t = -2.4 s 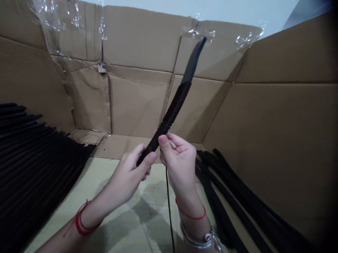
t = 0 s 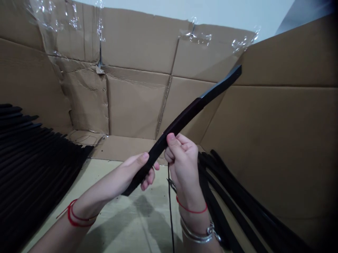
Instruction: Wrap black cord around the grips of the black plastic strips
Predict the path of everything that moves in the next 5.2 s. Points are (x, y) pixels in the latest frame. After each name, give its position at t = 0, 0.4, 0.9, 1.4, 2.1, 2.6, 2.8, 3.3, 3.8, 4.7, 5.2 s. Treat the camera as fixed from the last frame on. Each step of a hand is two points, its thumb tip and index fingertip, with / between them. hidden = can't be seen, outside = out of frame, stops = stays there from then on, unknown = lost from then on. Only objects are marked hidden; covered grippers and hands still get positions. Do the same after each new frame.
curved black plastic strip with cord-wrapped grip: (180, 124) (181, 121) (181, 120) (166, 120) (171, 118) (163, 123) (160, 119) (169, 117) (172, 121) (157, 125) (159, 119)
black cord: (170, 202) (169, 201) (171, 204) (164, 205) (160, 205) (162, 205) (154, 205) (161, 209) (156, 207) (158, 207) (155, 206)
left hand: (153, 150)/(154, 168) (150, 150)/(155, 179) (155, 156)/(152, 172) (145, 147)/(147, 179) (147, 146)/(143, 160) (144, 144)/(146, 168) (153, 158)/(142, 158) (144, 141)/(145, 164) (143, 157)/(134, 174) (152, 152)/(143, 162) (140, 138)/(144, 159)
right hand: (168, 131)/(167, 140) (172, 138)/(158, 133) (162, 135)/(160, 137) (148, 140)/(145, 141) (151, 136)/(147, 135) (144, 140)/(137, 139) (144, 143)/(139, 138) (145, 138)/(151, 153) (139, 150)/(137, 151) (140, 142)/(138, 149) (145, 138)/(151, 155)

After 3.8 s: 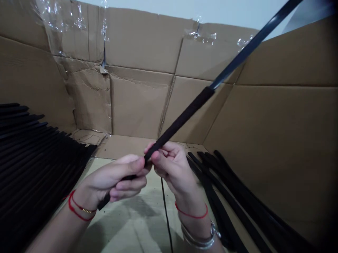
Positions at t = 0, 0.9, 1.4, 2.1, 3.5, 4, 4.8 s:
curved black plastic strip with cord-wrapped grip: (180, 122) (163, 125) (166, 120) (157, 116) (159, 115) (160, 120) (179, 120)
black cord: (165, 207) (165, 208) (162, 207) (165, 206) (168, 208) (169, 212) (171, 212)
left hand: (151, 157)/(140, 174) (158, 153)/(149, 162) (146, 138)/(150, 160) (151, 144)/(152, 161) (145, 142)/(156, 170) (156, 150)/(154, 151) (159, 152)/(152, 168)
right hand: (147, 150)/(144, 151) (147, 142)/(144, 149) (151, 138)/(157, 156) (154, 139)/(157, 152) (156, 143)/(147, 146) (149, 140)/(150, 143) (161, 143)/(153, 139)

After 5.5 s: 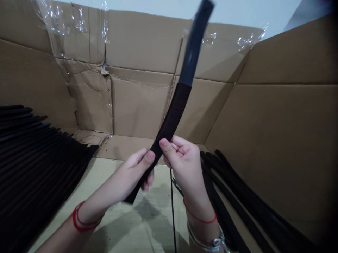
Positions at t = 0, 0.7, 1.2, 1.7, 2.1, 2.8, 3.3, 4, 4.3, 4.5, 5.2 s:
curved black plastic strip with cord-wrapped grip: (172, 118) (180, 126) (167, 117) (166, 117) (176, 111) (157, 118) (172, 114) (162, 110) (170, 113) (171, 116) (170, 108)
black cord: (173, 204) (169, 205) (167, 204) (166, 204) (164, 203) (163, 205) (169, 204) (161, 209) (161, 203) (169, 208) (161, 206)
left hand: (155, 147)/(152, 168) (150, 143)/(147, 164) (156, 146)/(153, 170) (156, 148)/(153, 164) (154, 144)/(148, 163) (156, 146)/(148, 156) (149, 140)/(151, 168) (154, 144)/(147, 159) (154, 147)/(146, 155) (153, 145)/(152, 162) (150, 148)/(146, 156)
right hand: (159, 138)/(154, 141) (157, 145)/(149, 145) (155, 138)/(158, 153) (155, 138)/(157, 148) (153, 137)/(150, 133) (153, 138)/(149, 144) (148, 141)/(150, 151) (154, 137)/(151, 140) (154, 139)/(149, 134) (150, 138)/(151, 145) (145, 145)/(143, 140)

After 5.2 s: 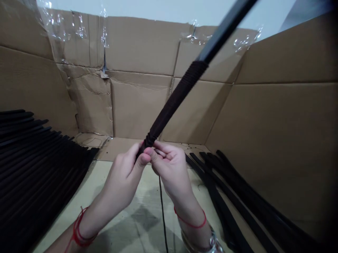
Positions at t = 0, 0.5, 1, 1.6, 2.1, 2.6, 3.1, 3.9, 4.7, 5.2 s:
curved black plastic strip with cord-wrapped grip: (169, 109) (160, 115) (164, 114) (173, 107) (170, 110) (165, 118) (155, 120) stops
black cord: (162, 207) (163, 208) (161, 205) (168, 204) (169, 205) (167, 203) (166, 207) (161, 205) (159, 207) (156, 206)
left hand: (150, 148)/(147, 157) (143, 139)/(151, 170) (147, 141)/(147, 158) (161, 154)/(153, 165) (159, 149)/(154, 165) (151, 143)/(155, 165) (148, 144)/(147, 169) (148, 144)/(149, 171) (138, 139)/(142, 169) (143, 142)/(142, 173)
right hand: (145, 146)/(144, 141) (146, 148)/(141, 152) (147, 143)/(144, 145) (152, 145)/(149, 142) (158, 136)/(158, 146) (155, 137)/(156, 150) (162, 138)/(153, 159) (147, 145)/(144, 148) (155, 140)/(149, 153) (150, 144)/(144, 146)

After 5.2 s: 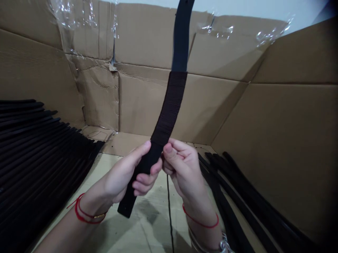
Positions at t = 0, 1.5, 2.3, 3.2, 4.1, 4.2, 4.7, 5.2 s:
curved black plastic strip with cord-wrapped grip: (167, 117) (154, 142) (155, 143) (150, 142) (172, 120) (184, 119) (165, 112) (162, 119)
black cord: (170, 207) (149, 206) hidden (154, 175) (173, 204) (176, 208) (176, 210) (175, 214)
left hand: (156, 140)/(154, 171) (153, 143)/(176, 150) (163, 153)/(168, 161) (163, 152)/(164, 155) (162, 143)/(162, 161) (161, 145)/(163, 172) (160, 139)/(158, 158) (157, 140)/(159, 163)
right hand: (164, 142)/(155, 144) (155, 169)/(153, 181) unknown

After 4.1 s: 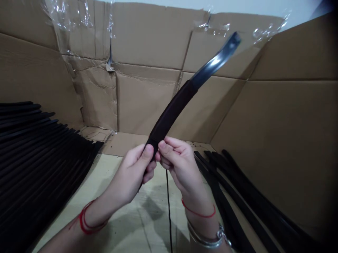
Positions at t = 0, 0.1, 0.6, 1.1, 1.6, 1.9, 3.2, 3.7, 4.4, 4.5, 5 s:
curved black plastic strip with cord-wrapped grip: (167, 119) (179, 119) (160, 112) (157, 119) (166, 115) (161, 114) (158, 117) (165, 124) (163, 117) (166, 115) (171, 117)
black cord: (168, 204) (171, 207) (171, 209) (170, 214) (169, 205) (168, 204) (163, 205) (172, 214) (166, 207) (167, 206) (169, 207)
left hand: (157, 143)/(158, 160) (157, 145)/(159, 172) (156, 139)/(154, 158) (153, 140)/(155, 163) (152, 137)/(156, 157) (151, 137)/(157, 158) (150, 134)/(151, 154) (151, 136)/(150, 164) (149, 135)/(153, 157) (150, 137)/(154, 159) (157, 137)/(155, 153)
right hand: (159, 141)/(159, 151) (162, 150)/(152, 150) (157, 142)/(156, 149) (156, 139)/(158, 161) (158, 137)/(159, 157) (161, 137)/(159, 149) (149, 141)/(148, 138) (148, 143)/(148, 148) (155, 140)/(153, 144) (156, 141)/(152, 143) (150, 143)/(148, 136)

